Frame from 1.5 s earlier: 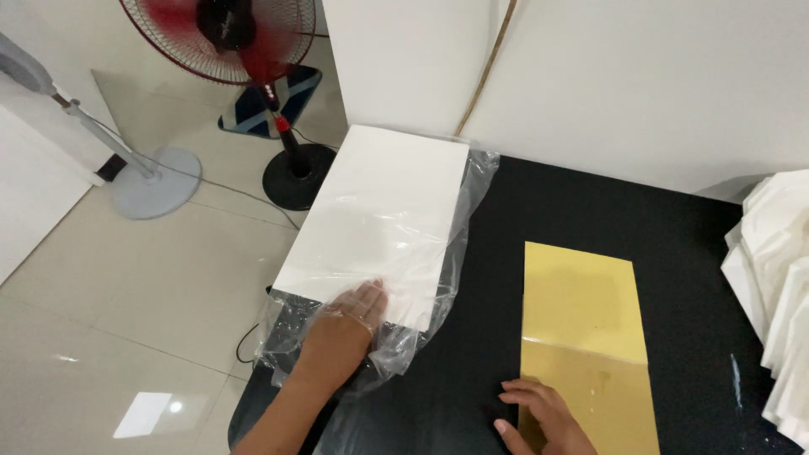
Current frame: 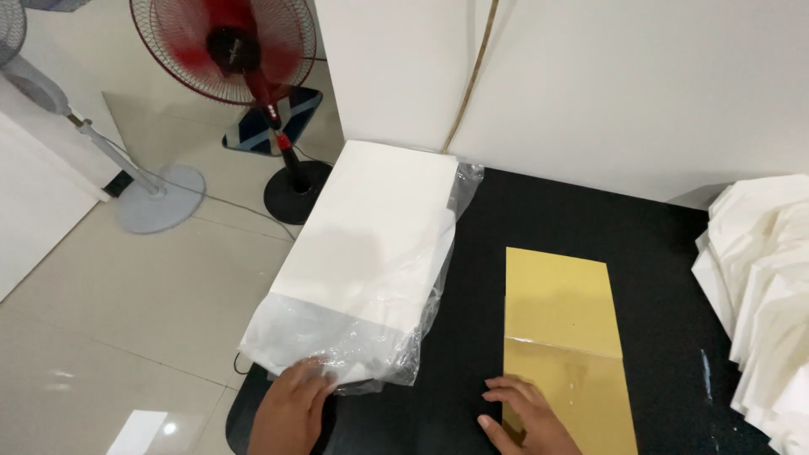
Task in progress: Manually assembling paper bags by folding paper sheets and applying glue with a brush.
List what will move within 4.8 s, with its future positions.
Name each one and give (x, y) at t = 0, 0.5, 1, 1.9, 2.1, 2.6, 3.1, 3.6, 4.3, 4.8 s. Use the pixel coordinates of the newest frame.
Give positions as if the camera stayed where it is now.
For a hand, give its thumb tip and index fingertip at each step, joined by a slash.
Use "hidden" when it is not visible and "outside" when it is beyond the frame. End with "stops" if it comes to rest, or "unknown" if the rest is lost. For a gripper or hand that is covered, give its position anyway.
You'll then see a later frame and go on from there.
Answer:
white paper sheet: (339, 301) (411, 385) outside outside outside outside outside outside outside outside
right hand: (483, 424)/(484, 405) (485, 446)/(478, 422) outside outside/(566, 445) outside/(590, 445) outside/(627, 438) outside outside/(590, 454) (623, 451)/(618, 448) outside

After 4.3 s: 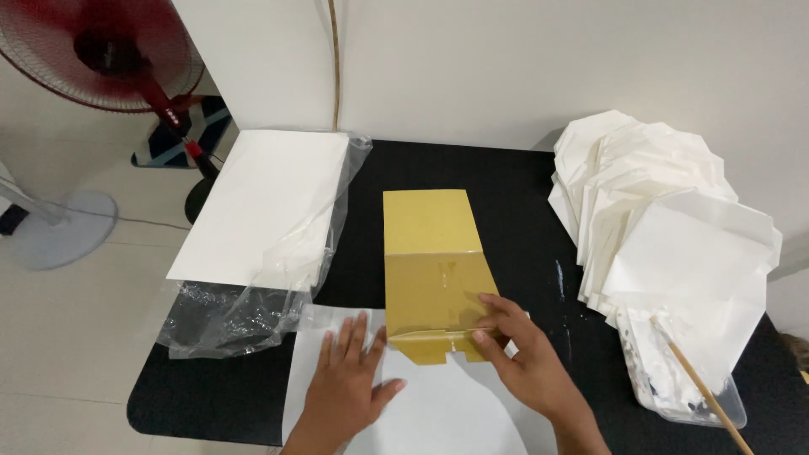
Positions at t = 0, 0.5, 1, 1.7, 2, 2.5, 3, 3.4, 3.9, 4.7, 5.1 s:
white paper sheet: (423, 398) (439, 401) (440, 367) (443, 354) (443, 352) (439, 347) (445, 347) stops
left hand: (403, 379)/(381, 330) (376, 338)/(375, 297) (379, 317)/(374, 280) (400, 317)/(373, 273) (397, 314)/(374, 271) (396, 309)/(398, 278) (409, 324)/(400, 276) (408, 326)/(398, 277) (388, 306)/(341, 266) (389, 394)/(336, 322) (380, 412)/(344, 338)
right hand: (477, 340)/(475, 340) (462, 367)/(462, 366) (465, 362)/(466, 361) (450, 378)/(468, 379) (442, 378)/(448, 337) (441, 374)/(453, 329) (439, 376)/(458, 325) (452, 364)/(456, 328) (450, 363)/(457, 331) (449, 365)/(457, 332) (448, 371)/(459, 338)

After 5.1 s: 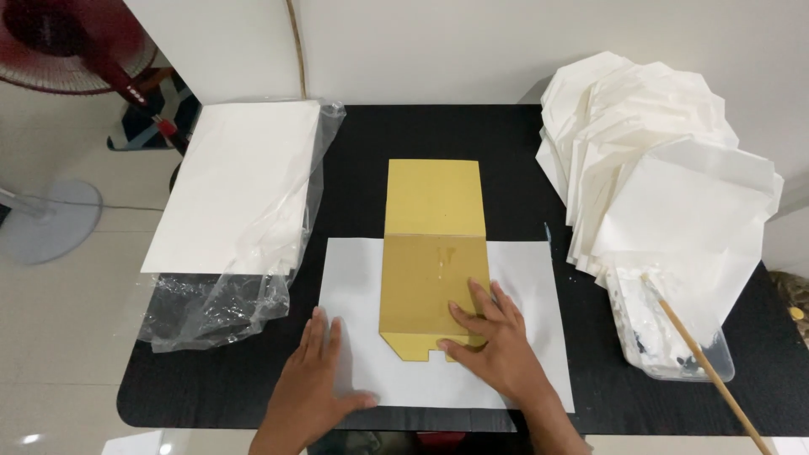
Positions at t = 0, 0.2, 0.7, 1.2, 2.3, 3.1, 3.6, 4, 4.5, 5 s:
white paper sheet: (440, 325) (442, 327) (452, 332) (463, 335) stops
left hand: (373, 391)/(332, 320) (367, 348)/(317, 309) (383, 317)/(353, 304) (374, 299)/(371, 271) (409, 320)/(388, 278) (409, 310)/(397, 269) (409, 303)/(393, 265) (404, 301)/(385, 264) (406, 294)/(382, 261) (408, 290)/(382, 257)
right hand: (438, 349)/(449, 314) (438, 350)/(451, 315) (441, 354)/(451, 317) (452, 336)/(451, 319) (450, 348)/(463, 306) (446, 347)/(464, 304) (435, 384)/(450, 311) (447, 383)/(448, 367) (442, 390)/(447, 373) (442, 371)/(450, 351)

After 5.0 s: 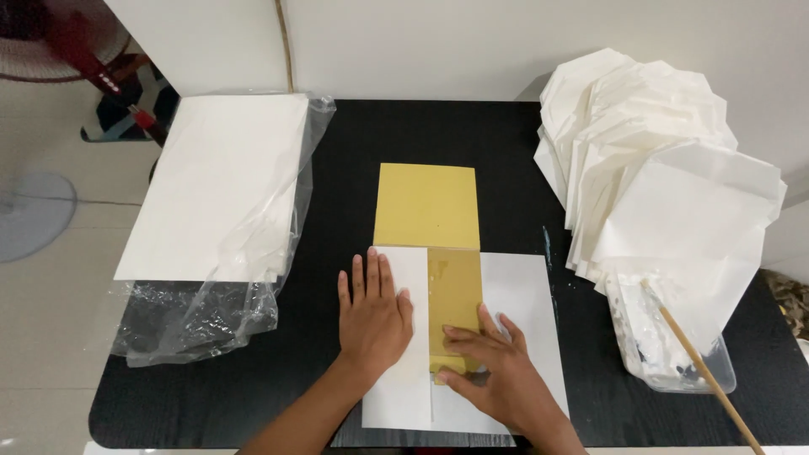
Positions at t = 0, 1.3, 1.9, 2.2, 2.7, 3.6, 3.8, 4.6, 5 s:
white paper sheet: (461, 341) (459, 345) (459, 346) (458, 345) (456, 342) (460, 344) (453, 342) (427, 338) (430, 337)
yellow cardboard template: (430, 260) (431, 255) (429, 210) stops
left hand: (405, 295)/(379, 260) (389, 433)/(393, 425) (422, 317)/(412, 273) (422, 318)/(412, 275) (422, 317)/(412, 273) (425, 318)/(415, 274) (425, 319)/(414, 275) (427, 317)/(425, 278) (423, 314)/(424, 279)
right hand: (441, 380)/(448, 359) (422, 316)/(418, 282) (468, 297)/(488, 254) (479, 306)/(514, 261) (524, 341)/(561, 300) (584, 310)/(550, 294) (562, 303)/(508, 294) (434, 326)/(438, 291) (428, 378)/(444, 326)

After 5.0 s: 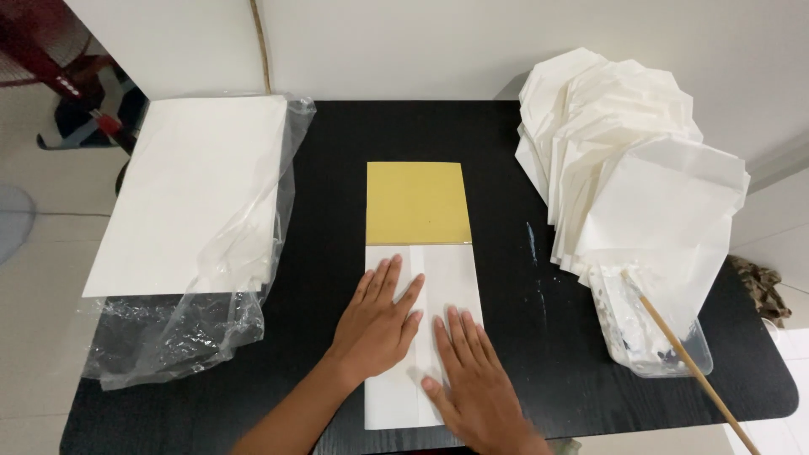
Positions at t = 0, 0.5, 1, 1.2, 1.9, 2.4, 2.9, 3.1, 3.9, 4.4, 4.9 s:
white paper sheet: (425, 335) (422, 336) (422, 335) (422, 335) (426, 337) (428, 343) (473, 353) (475, 352) (487, 335) (481, 327) (466, 335)
wooden glue brush: (689, 360) (689, 360) (689, 360) (689, 360) (689, 360) (689, 360) (689, 360) (689, 360) (767, 359) (790, 366) (791, 369)
left hand: (418, 313)/(415, 277) (418, 320)/(411, 275) (421, 319)/(414, 276) (421, 319)/(414, 275) (413, 318)/(406, 273) (412, 314)/(401, 270) (490, 309)/(483, 265) (515, 313)/(510, 269) (522, 319)/(522, 272) (518, 316)/(514, 273) (514, 312)/(513, 272)
right hand: (426, 376)/(438, 323) (441, 385)/(467, 327) (452, 379)/(479, 327) outside/(481, 401) (440, 435)/(445, 378) (460, 417)/(464, 377) (557, 429)/(585, 392) (651, 454)/(663, 450) (787, 374)/(778, 367) (800, 375)/(796, 370) outside

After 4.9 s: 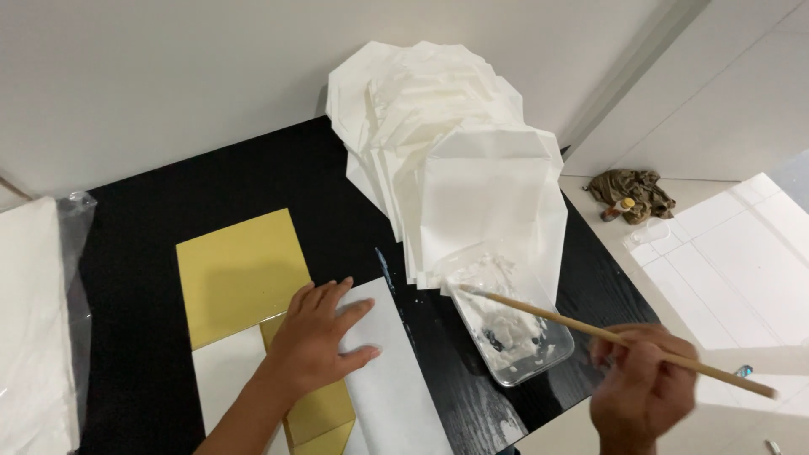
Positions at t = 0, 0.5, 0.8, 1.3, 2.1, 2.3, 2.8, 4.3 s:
wooden glue brush: (609, 337) (504, 336) (479, 322) (483, 327) (483, 340) (485, 341) (482, 331) (493, 351)
right hand: (641, 335)/(631, 337) (539, 342)/(531, 333) (508, 327)/(503, 322) (509, 331)/(502, 326) (503, 353)/(496, 344) (510, 352)/(500, 346) (501, 338)/(499, 333) (503, 349)/(500, 348)

